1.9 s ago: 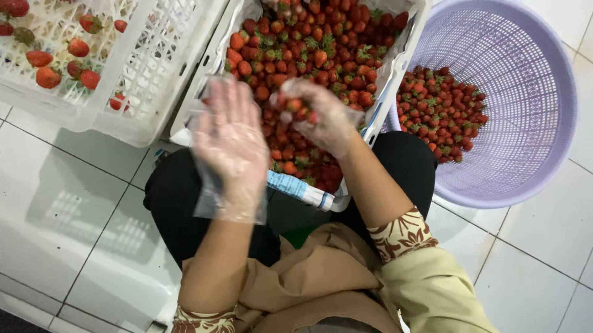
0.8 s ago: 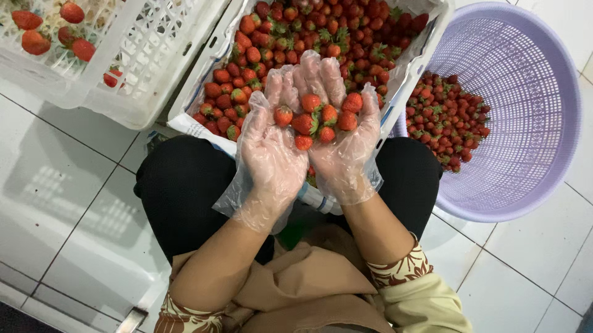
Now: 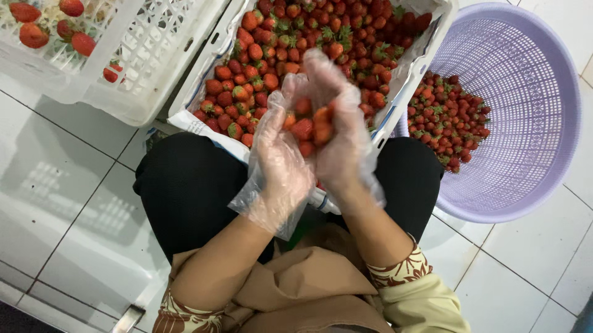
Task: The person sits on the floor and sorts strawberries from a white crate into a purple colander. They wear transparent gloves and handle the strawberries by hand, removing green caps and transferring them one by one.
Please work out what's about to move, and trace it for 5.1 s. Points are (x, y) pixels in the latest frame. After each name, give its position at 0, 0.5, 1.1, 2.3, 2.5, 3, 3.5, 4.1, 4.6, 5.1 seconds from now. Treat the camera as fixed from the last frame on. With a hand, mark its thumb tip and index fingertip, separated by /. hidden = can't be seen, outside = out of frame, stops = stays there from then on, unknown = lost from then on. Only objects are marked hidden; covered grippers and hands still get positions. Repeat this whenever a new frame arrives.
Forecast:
handful of strawberries: (310, 125) (304, 130) (300, 133) (276, 130) (276, 130) (278, 131) (376, 124) hidden hidden hidden
red strawberry: hidden (352, 115) (372, 102) (351, 108) (342, 107) (317, 108) hidden hidden hidden hidden
left hand: (274, 100)/(292, 76) (265, 107)/(291, 83) (263, 110)/(292, 86) (243, 101)/(265, 79) (242, 102)/(265, 79) (245, 106)/(269, 75) (342, 166)/(334, 95) (189, 96)/(182, 58) (173, 96)/(178, 61) (186, 95)/(198, 58)
right hand: (355, 96)/(324, 67) (373, 118)/(338, 111) (402, 93)/(363, 93) (383, 100)/(343, 90) (335, 126)/(336, 90) (331, 116)/(322, 93) (409, 100)/(394, 93) (348, 79)/(338, 52) (294, 162)/(271, 131) (300, 160)/(275, 134)

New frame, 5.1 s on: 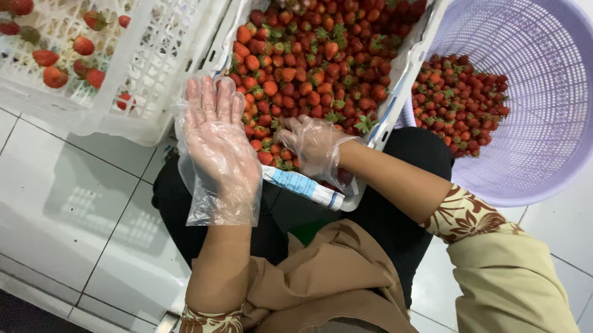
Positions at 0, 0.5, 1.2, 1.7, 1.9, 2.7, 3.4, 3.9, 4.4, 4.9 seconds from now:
handful of strawberries: hidden hidden hidden (292, 107) (286, 115) (293, 128) (263, 131) stops
small red strawberries: hidden hidden hidden hidden hidden (330, 83) (356, 105) (342, 105) (347, 119) hidden
red strawberry: hidden hidden hidden hidden hidden (292, 157) (267, 160) stops
left hand: (185, 112)/(193, 76) (188, 109)/(201, 77) (199, 108)/(215, 77) (225, 102)/(241, 85) (252, 100)/(276, 80) (252, 107)/(272, 87) (225, 109)/(243, 85) (222, 110)/(239, 87) (224, 110)/(242, 86) (226, 110)/(247, 83)
right hand: (304, 161)/(278, 137) (302, 154)/(275, 135) (303, 152)/(285, 128) (282, 124)/(283, 98) (276, 120)/(286, 90) (341, 93)/(341, 84) (382, 80)/(350, 66) (369, 76)/(334, 72) (381, 81)/(349, 106) (470, 64)/(420, 39)

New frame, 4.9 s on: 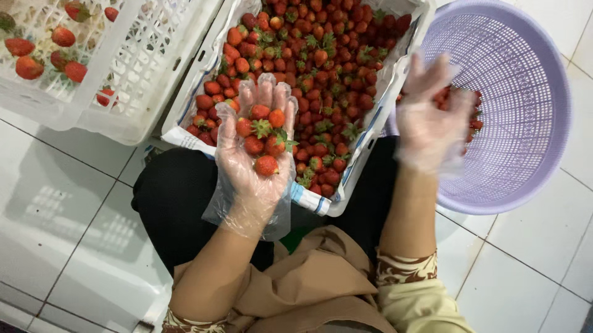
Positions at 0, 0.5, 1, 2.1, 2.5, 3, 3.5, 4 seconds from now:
handful of strawberries: (263, 135) (265, 137) (277, 134) (274, 133) (273, 133) (264, 129) (267, 128) (262, 126)
red strawberry: (266, 166) (272, 166) (316, 123) (327, 132) (336, 135) hidden hidden hidden
leafy red strawberries: hidden hidden hidden hidden hidden hidden (280, 146) (308, 142)
left hand: (225, 112)/(247, 86) (234, 112)/(258, 83) (243, 115)/(266, 90) (241, 111)/(264, 90) (240, 113)/(263, 91) (227, 111)/(249, 86) (228, 111)/(255, 80) (227, 110)/(249, 81)
right hand: (460, 82)/(415, 56) (286, 180)/(276, 152) (324, 128)/(305, 118) (329, 146)/(335, 119) (345, 146)/(351, 129) (325, 23)/outside (265, 162)/(283, 133) (330, 143)/(308, 122)

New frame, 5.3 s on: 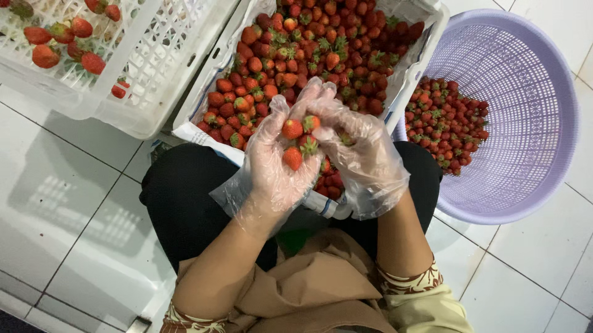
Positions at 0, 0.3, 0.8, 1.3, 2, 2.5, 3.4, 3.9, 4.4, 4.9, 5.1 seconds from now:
handful of strawberries: (299, 140) (295, 143) (292, 142) (283, 140) (281, 140) (289, 145) (372, 112) hidden hidden hidden hidden
leafy red strawberries: (346, 138) (336, 116) (361, 132) (331, 137) (346, 143) (308, 154) hidden hidden hidden hidden hidden
left hand: (275, 110)/(284, 106) (273, 108)/(307, 85) (267, 108)/(303, 81) (259, 107)/(295, 76) (257, 106)/(293, 76) (260, 113)/(278, 82) (233, 122)/(278, 77) (137, 108)/(165, 60) (148, 103)/(173, 60) (164, 100)/(193, 61) (168, 99)/(196, 61)
right hand: (315, 133)/(310, 113) (337, 127)/(322, 118) (379, 120)/(347, 125) (328, 122)/(317, 133) (362, 129)/(334, 124) (279, 164)/(289, 143) (386, 95)/(381, 95) (296, 114)/(285, 103) (267, 162)/(241, 139) (265, 158)/(242, 140) (265, 158)/(242, 146)

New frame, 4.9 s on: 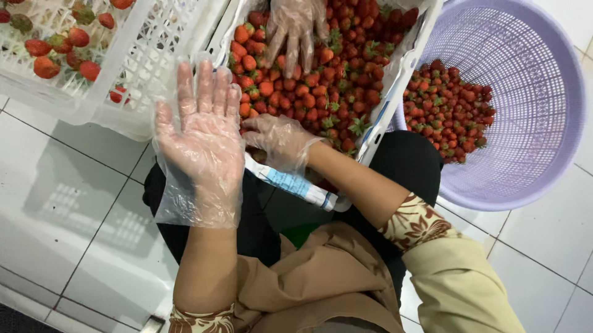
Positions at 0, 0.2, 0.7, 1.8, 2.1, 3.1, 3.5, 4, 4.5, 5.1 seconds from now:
red strawberry: hidden hidden hidden hidden hidden hidden (313, 108) (325, 100) (335, 101) (330, 97)
left hand: (157, 103)/(184, 63) (162, 101)/(187, 62) (165, 99)/(189, 63) (175, 97)/(195, 64) (196, 93)/(215, 69) (277, 104)/(291, 78) (257, 105)/(276, 83) (262, 108)/(284, 73) (262, 99)/(287, 74) (265, 104)/(281, 81)
right hand: (264, 156)/(240, 139) (264, 156)/(240, 145) (281, 152)/(258, 125) (294, 151)/(279, 131) (296, 135)/(286, 123) (297, 123)/(304, 105) (330, 107)/(323, 90) (348, 99)/(318, 87) (353, 86)/(322, 89) (351, 85)/(322, 82)

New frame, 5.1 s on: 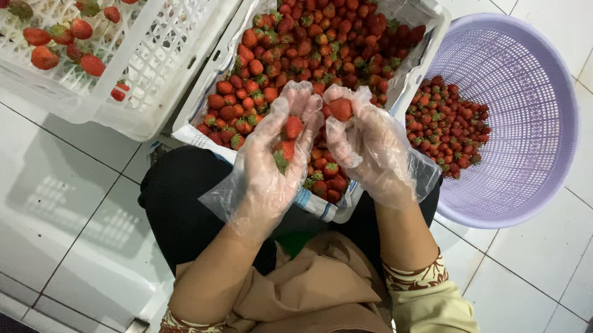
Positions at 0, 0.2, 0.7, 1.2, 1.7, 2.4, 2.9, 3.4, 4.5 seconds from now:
handful of strawberries: (288, 142) (286, 142) (284, 152) (277, 151) (290, 161) (278, 3) hidden hidden hidden
red strawberry: (340, 109) (343, 108) (324, 132) (333, 148) (314, 158) hidden hidden hidden hidden
left hand: (275, 112)/(291, 90) (272, 111)/(289, 81) (285, 125)/(281, 78) (234, 103)/(276, 73) (229, 106)/(282, 71) (208, 110)/(245, 85) (195, 109)/(224, 78) (206, 107)/(231, 83) (217, 104)/(241, 81)
right hand: (362, 99)/(332, 94) (363, 93)/(344, 98) (305, 126)/(303, 117) (321, 118)/(317, 134) (287, 180)/(286, 148) outside (452, 110)/(467, 95) (280, 117)/(294, 84) (295, 122)/(299, 104)

